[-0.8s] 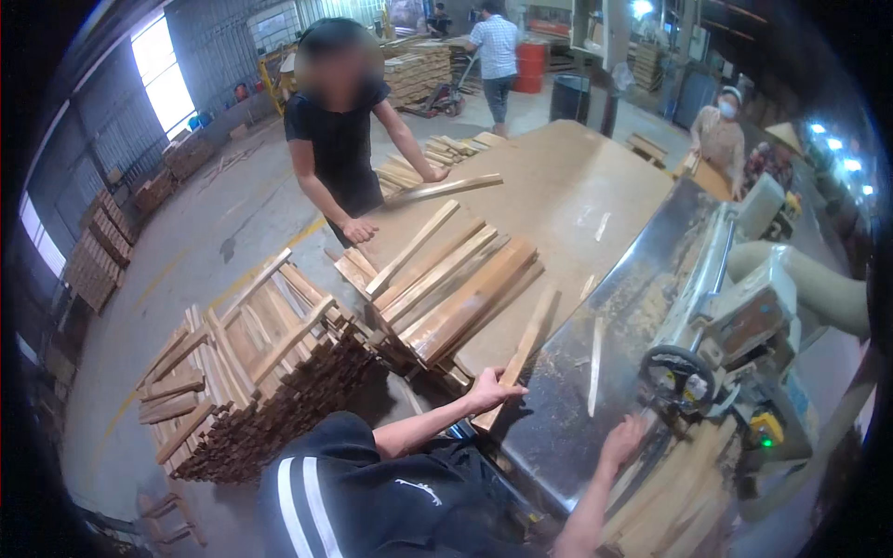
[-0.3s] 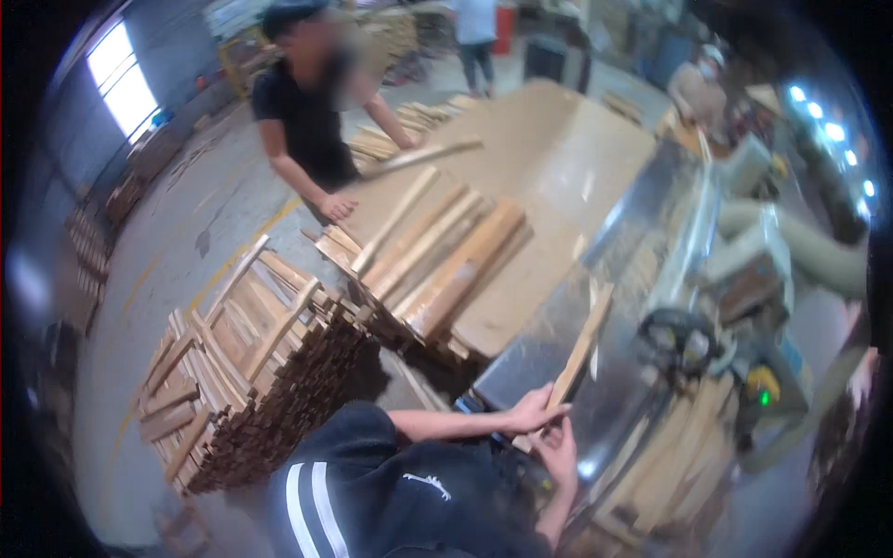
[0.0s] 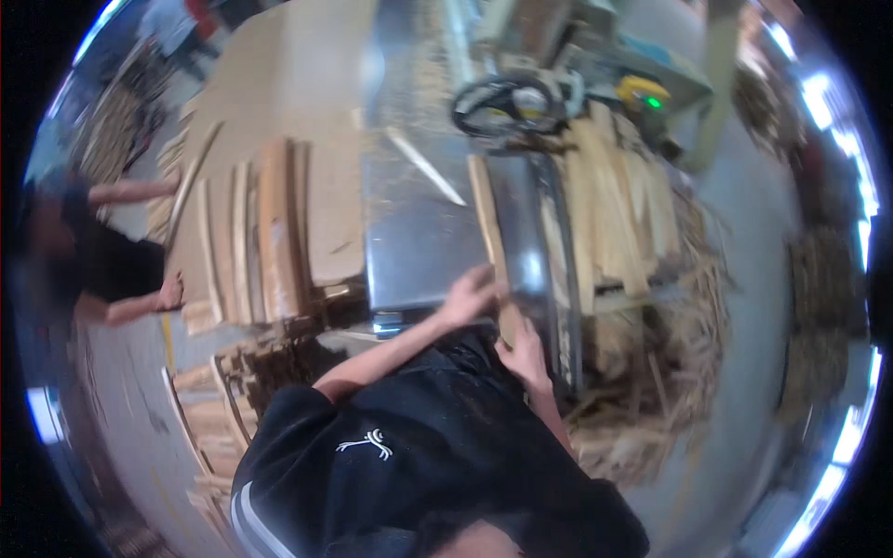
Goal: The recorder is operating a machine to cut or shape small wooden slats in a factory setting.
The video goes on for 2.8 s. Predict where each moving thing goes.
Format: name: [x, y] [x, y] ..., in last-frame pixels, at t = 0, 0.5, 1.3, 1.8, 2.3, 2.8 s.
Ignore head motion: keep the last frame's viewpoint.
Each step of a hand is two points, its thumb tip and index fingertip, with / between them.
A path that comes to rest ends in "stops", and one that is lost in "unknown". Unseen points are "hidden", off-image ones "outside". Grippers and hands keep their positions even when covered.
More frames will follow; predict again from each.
light wooden slat: [493, 244] [531, 225] [526, 192] [527, 192] [527, 172] hidden
brown wooden slat: [283, 226] [283, 226] [285, 213] [354, 232] [366, 263] [373, 249]
left hand: [501, 283]/[494, 266] [520, 239]/[527, 238] [296, 251]/[268, 237] [341, 229]/[352, 225] [351, 255]/[369, 251] [369, 255]/[390, 249]
right hand: [502, 339]/[518, 305] [527, 301]/[525, 279] [518, 232]/[513, 215] [522, 226]/[515, 210] [516, 213]/[512, 205] [494, 167]/[494, 158]

